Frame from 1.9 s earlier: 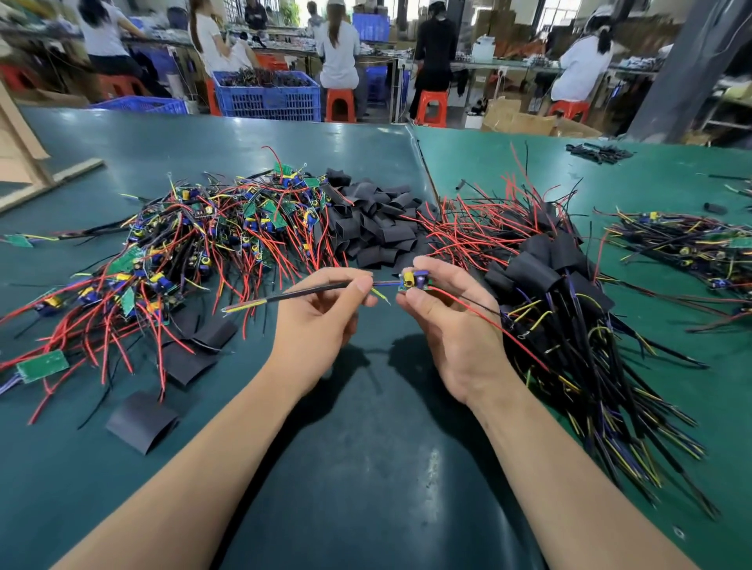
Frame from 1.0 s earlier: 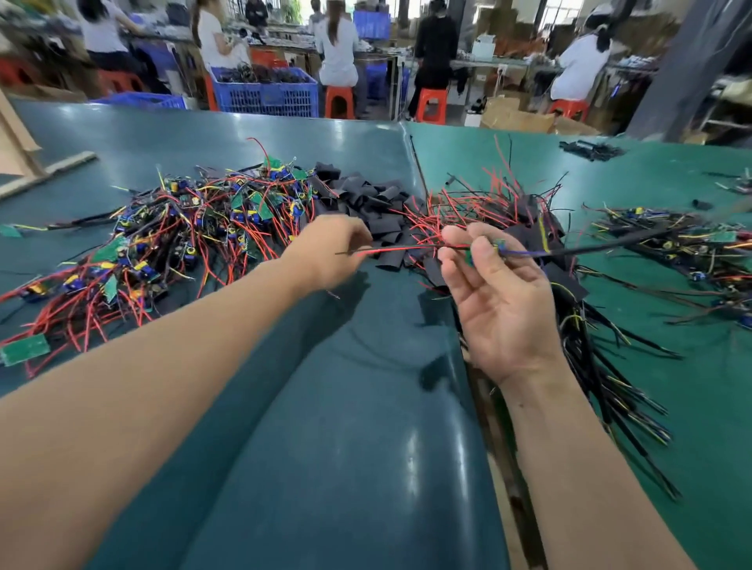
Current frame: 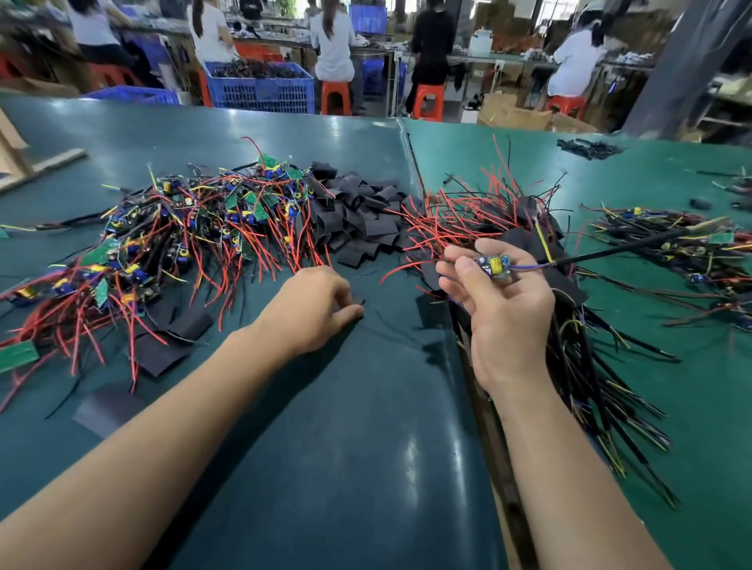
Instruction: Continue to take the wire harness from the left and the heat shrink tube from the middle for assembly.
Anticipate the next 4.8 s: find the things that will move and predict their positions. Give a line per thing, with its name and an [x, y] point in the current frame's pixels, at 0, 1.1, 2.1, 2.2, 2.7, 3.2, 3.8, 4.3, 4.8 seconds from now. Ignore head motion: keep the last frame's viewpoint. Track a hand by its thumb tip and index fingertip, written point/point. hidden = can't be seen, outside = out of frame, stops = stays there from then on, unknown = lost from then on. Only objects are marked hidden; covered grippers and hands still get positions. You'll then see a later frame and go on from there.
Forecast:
wire harness with circuit board: [495, 266] [491, 269] [383, 310] [372, 307] [372, 299] [376, 303] [372, 300] [371, 296] [365, 297]
black heat shrink tube: hidden [334, 297] [351, 315] [350, 316] [346, 309] [350, 310] [354, 305] [356, 302] [359, 299]
left hand: [360, 308]/[339, 315] [334, 312]/[329, 263] [352, 330]/[360, 289] [349, 327]/[360, 287] [349, 318]/[353, 278] [353, 322]/[361, 287] [356, 316]/[364, 285] [360, 310]/[361, 284] [362, 306]/[359, 276]
right hand: [459, 263]/[480, 246] [454, 265]/[467, 253] [385, 295]/[368, 308] [382, 294]/[363, 309] [378, 311]/[375, 287] [379, 314]/[377, 290] [381, 288]/[366, 282] [389, 287]/[382, 286] [382, 286]/[385, 280]

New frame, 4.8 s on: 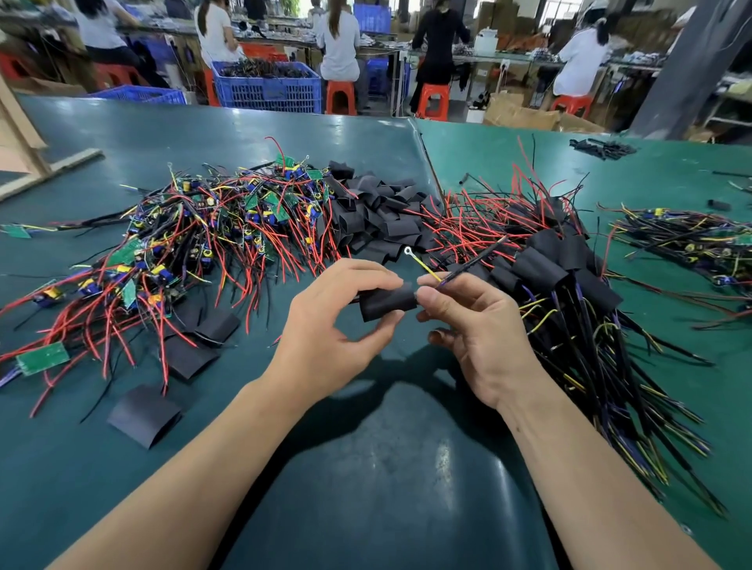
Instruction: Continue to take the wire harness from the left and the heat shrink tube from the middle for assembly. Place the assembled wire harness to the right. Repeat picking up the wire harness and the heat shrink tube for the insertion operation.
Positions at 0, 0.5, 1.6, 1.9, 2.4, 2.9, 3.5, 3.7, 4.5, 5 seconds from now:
wire harness with circuit board: [397, 300] [392, 296] [553, 242] stops
black heat shrink tube: [388, 301] [383, 297] [551, 238] stops
wire harness with circuit board: hidden hidden [314, 213] [314, 213] [314, 213] [315, 212] [372, 264] [408, 295] [467, 261] [508, 256]
black heat shrink tube: hidden hidden hidden hidden hidden hidden hidden [371, 281] [371, 281] [374, 302]
left hand: [396, 309]/[395, 278] [392, 307]/[387, 266] [358, 285]/[357, 274] [338, 286]/[327, 272] [303, 281]/[307, 273] [341, 254]/[329, 245] [363, 312]/[360, 312] [382, 361]/[379, 358] [356, 302]/[344, 280] [370, 312]/[375, 297]
right hand: [419, 289]/[420, 283] [432, 278]/[435, 293] [498, 265]/[483, 261] [435, 284]/[422, 291] [401, 301]/[395, 320] [405, 297]/[399, 315] [402, 285]/[394, 310] [408, 278]/[390, 316] [455, 277]/[453, 246] [484, 247]/[491, 243]

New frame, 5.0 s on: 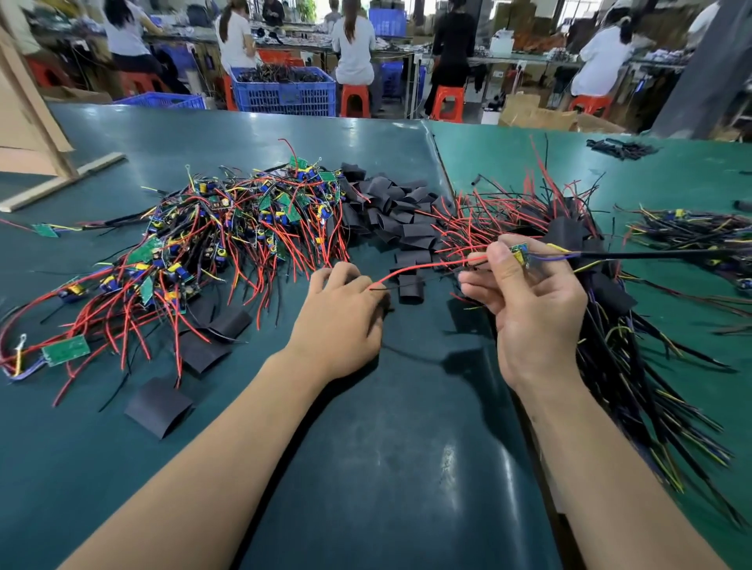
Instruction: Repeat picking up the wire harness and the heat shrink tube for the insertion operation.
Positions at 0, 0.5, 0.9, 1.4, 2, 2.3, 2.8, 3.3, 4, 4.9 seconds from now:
wire harness with circuit board: [518, 255] [516, 256] [518, 254] [531, 253] [429, 283] [416, 288] [409, 284] [396, 289] [400, 294] [564, 247]
black heat shrink tube: [383, 301] [374, 330] [368, 331] [360, 293] [381, 306] [387, 305] [390, 299] [384, 296] [389, 302] [563, 242]
left hand: [380, 311]/[384, 296] [372, 337]/[381, 311] [383, 338]/[378, 313] [370, 301]/[367, 284] [397, 317]/[389, 287] [401, 310]/[393, 284] [402, 298]/[391, 279] [396, 296]/[386, 269] [400, 303]/[392, 275] [369, 272]/[369, 259]
right hand: [493, 246]/[501, 242] [489, 249]/[496, 243] [491, 252]/[501, 244] [500, 249]/[514, 240] [439, 270]/[420, 271] [427, 273]/[424, 258] [423, 270]/[409, 273] [421, 271]/[417, 285] [424, 273]/[444, 267] [585, 233]/[519, 240]

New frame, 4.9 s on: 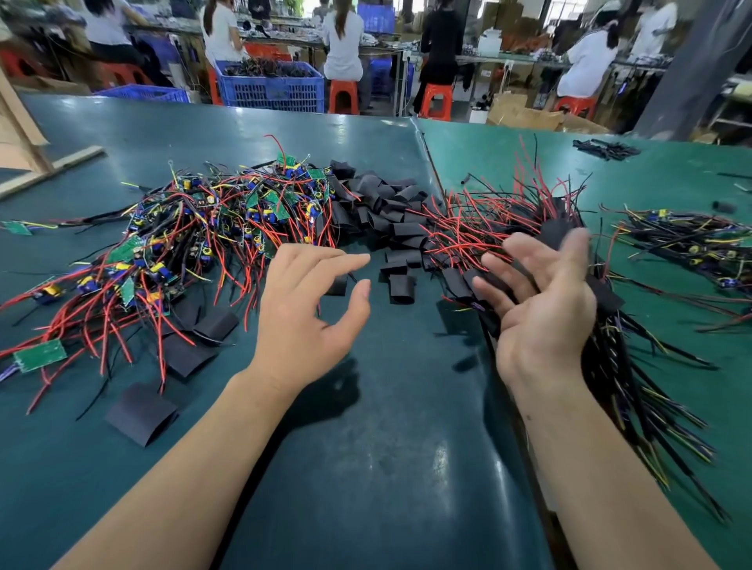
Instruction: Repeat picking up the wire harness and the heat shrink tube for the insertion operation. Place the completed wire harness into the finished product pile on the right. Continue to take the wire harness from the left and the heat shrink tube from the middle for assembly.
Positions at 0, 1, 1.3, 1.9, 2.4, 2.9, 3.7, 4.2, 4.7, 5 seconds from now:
wire harness with circuit board: hidden hidden hidden hidden hidden hidden [296, 235] [378, 309] [381, 288] [365, 296]
left hand: [359, 273]/[359, 259] [334, 291]/[330, 279] [274, 275]/[261, 264] [285, 263]/[285, 290] [407, 305]/[413, 305] [288, 263]/[296, 261] [345, 251]/[356, 274] [410, 310]/[417, 288] [366, 266]/[377, 288] [353, 281]/[392, 265]
right hand: [574, 233]/[510, 240] [395, 301]/[392, 303] [387, 308]/[384, 327] [386, 312]/[382, 330] [384, 328]/[390, 284] [381, 319]/[386, 296] [379, 318]/[384, 303] [387, 316]/[383, 322] [406, 300]/[400, 284] [402, 290]/[381, 311]

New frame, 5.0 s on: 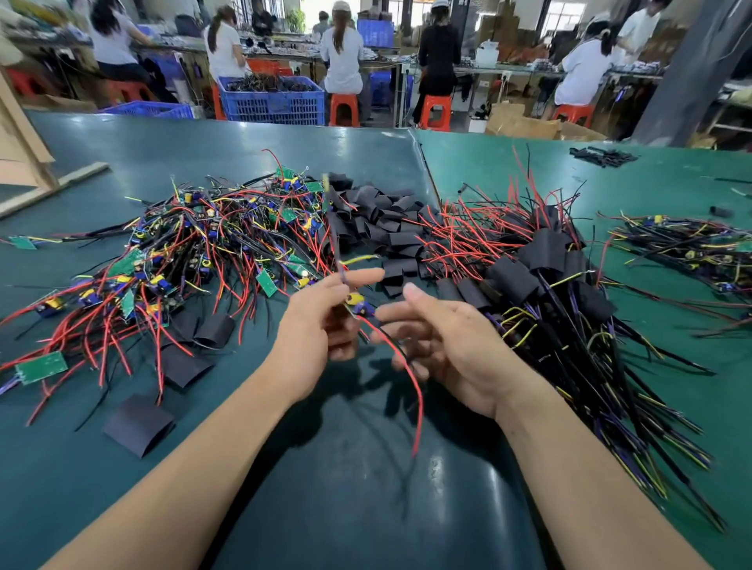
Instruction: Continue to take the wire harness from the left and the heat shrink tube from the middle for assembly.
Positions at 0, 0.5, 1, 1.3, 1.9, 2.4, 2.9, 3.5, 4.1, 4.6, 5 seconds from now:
wire harness with circuit board: [358, 306] [412, 288] [469, 275] [478, 277] [525, 266] [520, 268] [505, 270] [488, 273] [479, 276] [460, 286] [429, 292]
black heat shrink tube: hidden hidden [367, 336] [378, 332] [365, 332] [340, 337] [367, 314] [357, 298] [370, 324] [375, 313] [377, 302]
left hand: [346, 291]/[385, 275] [375, 301]/[385, 288] [385, 339]/[384, 325] [385, 340]/[387, 306] [380, 331]/[379, 317] [364, 341]/[366, 317] [377, 323]/[374, 276] [369, 306]/[361, 260] [377, 336]/[388, 302] [389, 323]/[388, 286] [385, 312]/[383, 280]
right hand: [394, 299]/[374, 320] [395, 299]/[408, 304] [434, 280]/[435, 261] [437, 273]/[441, 271] [474, 259]/[494, 243] [473, 261]/[488, 250] [463, 267]/[470, 255] [443, 283]/[454, 266] [436, 287]/[454, 260] [436, 290]/[434, 272] [405, 299]/[404, 279]

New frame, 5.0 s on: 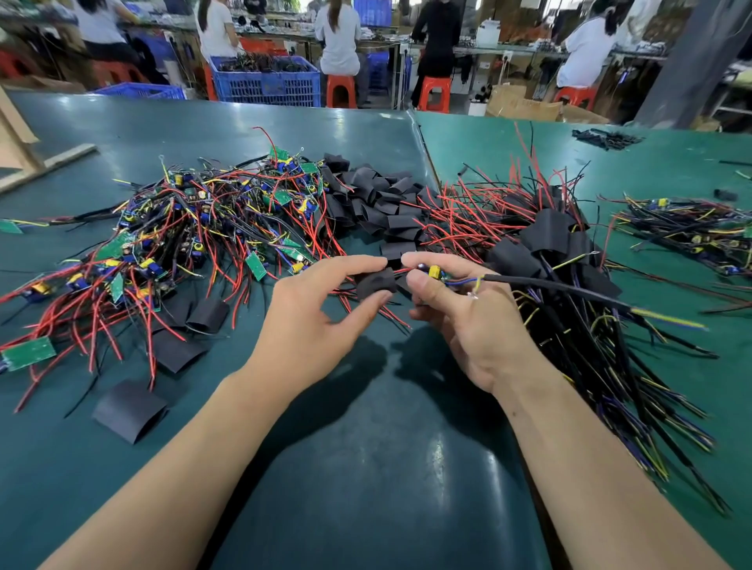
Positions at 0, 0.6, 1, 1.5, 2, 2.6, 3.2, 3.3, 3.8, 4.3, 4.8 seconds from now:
wire harness with circuit board: [429, 273] [407, 276] [405, 279] [402, 284] [398, 293] [398, 284] [399, 278] [399, 284] [403, 285] [398, 286] [395, 290]
black heat shrink tube: [375, 284] [375, 288] [375, 287] [379, 291] [378, 294] [382, 287] [390, 285] [391, 290] [399, 290] [393, 290] [389, 295]
left hand: [383, 294]/[380, 261] [384, 294]/[386, 271] [382, 291]/[389, 267] [386, 295]/[393, 272] [389, 302]/[389, 273] [371, 298]/[365, 268] [382, 307]/[372, 264] [387, 309]/[377, 265] [399, 311]/[384, 263] stops
right hand: [403, 280]/[403, 260] [410, 288]/[412, 267] [411, 295]/[411, 274] [406, 299]/[407, 283] [401, 311]/[401, 292] [404, 302]/[404, 279] [415, 282]/[415, 271] [413, 275]/[410, 275] [419, 266]/[422, 264] [415, 263]/[416, 261] [417, 261]/[416, 266]

